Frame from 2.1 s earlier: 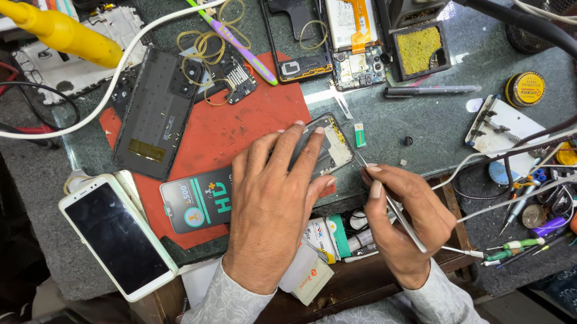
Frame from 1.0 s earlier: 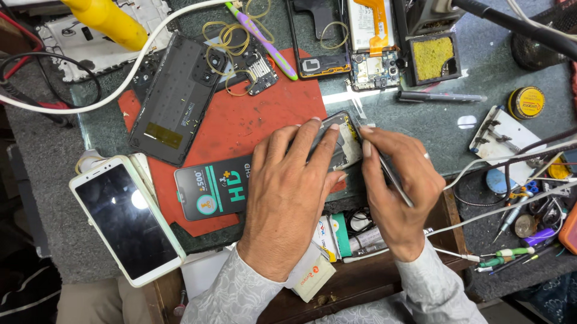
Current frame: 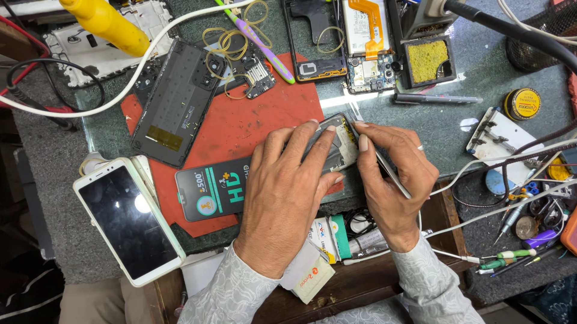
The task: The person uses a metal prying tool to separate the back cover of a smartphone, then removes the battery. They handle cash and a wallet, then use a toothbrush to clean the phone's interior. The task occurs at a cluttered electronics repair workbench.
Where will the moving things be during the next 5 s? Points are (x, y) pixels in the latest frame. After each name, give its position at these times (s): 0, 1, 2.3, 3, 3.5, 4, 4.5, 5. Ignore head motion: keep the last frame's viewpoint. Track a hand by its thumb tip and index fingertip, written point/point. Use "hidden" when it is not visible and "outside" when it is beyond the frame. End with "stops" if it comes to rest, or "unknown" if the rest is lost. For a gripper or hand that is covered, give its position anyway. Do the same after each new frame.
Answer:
metal tweezers: (384, 165) (380, 164) (413, 175) (459, 140) (368, 147) (270, 155) (163, 163) (244, 209)
replacement screen with green back: (225, 189) (225, 189) (225, 189) (225, 189) (225, 189) (225, 189) (183, 204) (210, 190)
left hand: (340, 181)/(326, 129) (339, 181)/(327, 129) (300, 214)/(260, 147) (220, 242)/(220, 227) (193, 241)/(185, 218) (160, 297)/(135, 265) outside outside
right hand: (363, 139)/(363, 128) (358, 139)/(358, 126) (396, 142)/(384, 121) (451, 164)/(445, 142) (416, 159)/(440, 143) (318, 186)/(340, 149) (192, 246)/(171, 204) (209, 235)/(204, 197)

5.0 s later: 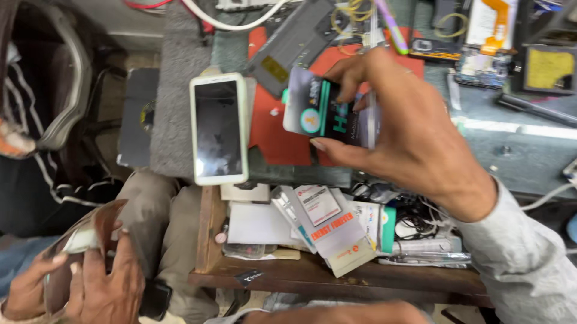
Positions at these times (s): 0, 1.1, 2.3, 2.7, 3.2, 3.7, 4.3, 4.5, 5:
metal tweezers: (371, 121) outside (385, 174) (375, 169) (366, 169) (368, 170) (367, 167) (374, 168) (367, 163)
dark phone frame: hidden (348, 136) (376, 128) stops
replacement screen with green back: (332, 110) (475, 125) (453, 130) stops
left hand: (86, 223)/(108, 203) (455, 160)/(467, 98) (343, 172)/(331, 112) (341, 172)/(329, 110) (341, 171)/(328, 112) (340, 171)/(328, 110) (341, 171)/(327, 109) (340, 168)/(328, 111) (202, 195)/(201, 190)
right hand: (322, 143)/(351, 94) (514, 164)/outside (357, 158)/(363, 149) (350, 154)/(356, 147) (344, 151)/(348, 145) (347, 154)/(352, 148) (344, 149)/(350, 145) (347, 146)/(355, 144) (342, 142)/(348, 145)

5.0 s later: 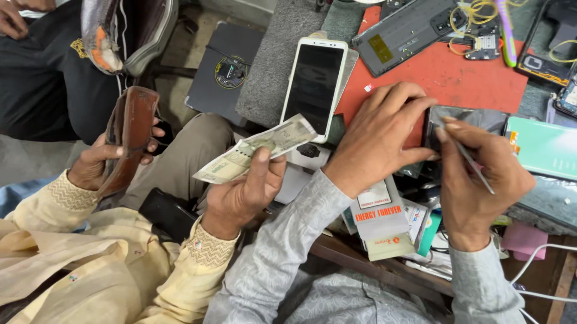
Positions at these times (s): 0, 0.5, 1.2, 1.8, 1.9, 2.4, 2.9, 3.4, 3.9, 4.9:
metal tweezers: (469, 157) (352, 140) (555, 262) outside outside (495, 162) (481, 156) (477, 155) stops
500-rupee banknote: (255, 148) (255, 148) (456, 256) (472, 253) stops
left hand: (288, 141)/(295, 134) (264, 150)/(264, 147) (434, 151)/(439, 109) (438, 172)/(442, 99) (438, 171)/(446, 104) (434, 168)/(443, 105) (427, 167)/(443, 101) stops
right hand: (447, 131)/(455, 136) (312, 189)/(320, 133) (491, 251)/(555, 280) outside/(563, 196) outside/(544, 171) (471, 136)/(480, 125) (458, 134)/(472, 129) stops

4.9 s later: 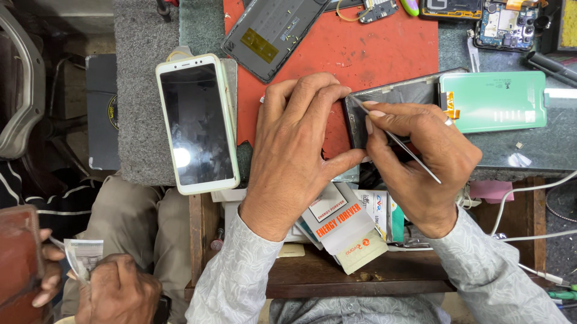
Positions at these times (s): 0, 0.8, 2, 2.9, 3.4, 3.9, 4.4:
metal tweezers: (397, 140) (395, 148) (402, 146) (304, 232) (515, 199) (483, 186) (439, 220)
500-rupee banknote: (83, 257) (83, 257) (83, 257) (407, 215) (490, 204) (458, 194) (458, 194)
left hand: (360, 161)/(343, 91) (358, 161)/(345, 92) (364, 164)/(350, 97) (381, 153)/(366, 91) (385, 151)/(372, 87) (389, 158)/(381, 85) (471, 300)/(482, 258)
right hand: (371, 121)/(380, 119) (366, 122)/(376, 123) (380, 130)/(390, 129) (355, 281)/(358, 270) (510, 219)/(516, 212) (498, 212)/(508, 198) (474, 273)/(466, 257)

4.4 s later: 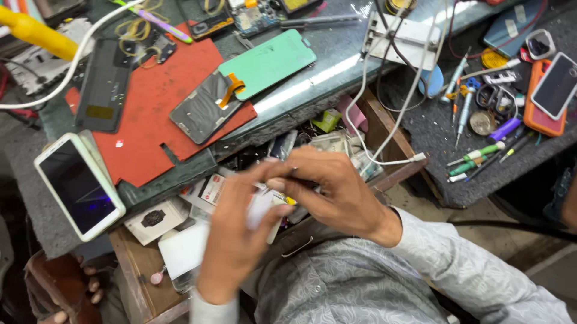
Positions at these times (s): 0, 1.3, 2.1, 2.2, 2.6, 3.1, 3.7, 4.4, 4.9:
metal tweezers: (293, 173) (242, 203) (188, 90) (183, 78) (201, 98) stops
wooden drawer: (293, 238) (293, 238) (293, 238) (293, 238) (296, 233) (280, 210) (272, 182) stops
left hand: (285, 208)/(266, 173) (230, 214)/(232, 201) (172, 225)/(157, 215) (206, 234)/(197, 221) (212, 244)/(212, 242) (194, 219)/(198, 221) (238, 271)/(240, 275) (279, 299)/(284, 295) (296, 311)/(303, 299)
right hand: (280, 188)/(272, 180) (317, 114)/(321, 102) (209, 77)/(204, 76) (186, 73)/(179, 64) (308, 198)/(306, 179) (317, 169)/(318, 168) (288, 184)/(292, 165) (322, 167)/(291, 160) (320, 169)/(296, 160)

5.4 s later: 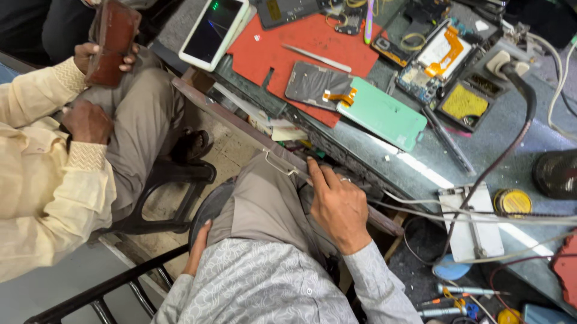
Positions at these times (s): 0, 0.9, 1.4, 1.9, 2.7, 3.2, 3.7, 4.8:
folded wad of banknotes: hidden hidden (172, 237) (238, 185) (186, 173) (191, 180) (196, 182) (210, 178)
left hand: (210, 212)/(225, 215) (189, 238)/(210, 240) (127, 258)/(156, 244) (178, 190)/(221, 187) (181, 146)/(211, 153) (177, 149)/(211, 161) (182, 150)/(211, 164) (198, 167)/(240, 173)
right hand: (319, 188)/(311, 159) (321, 189)/(313, 158) (320, 188)/(311, 162) (275, 201)/(283, 167) (182, 204)/(179, 162) (188, 204)/(189, 165) (195, 203)/(194, 170) (229, 168)/(221, 147)

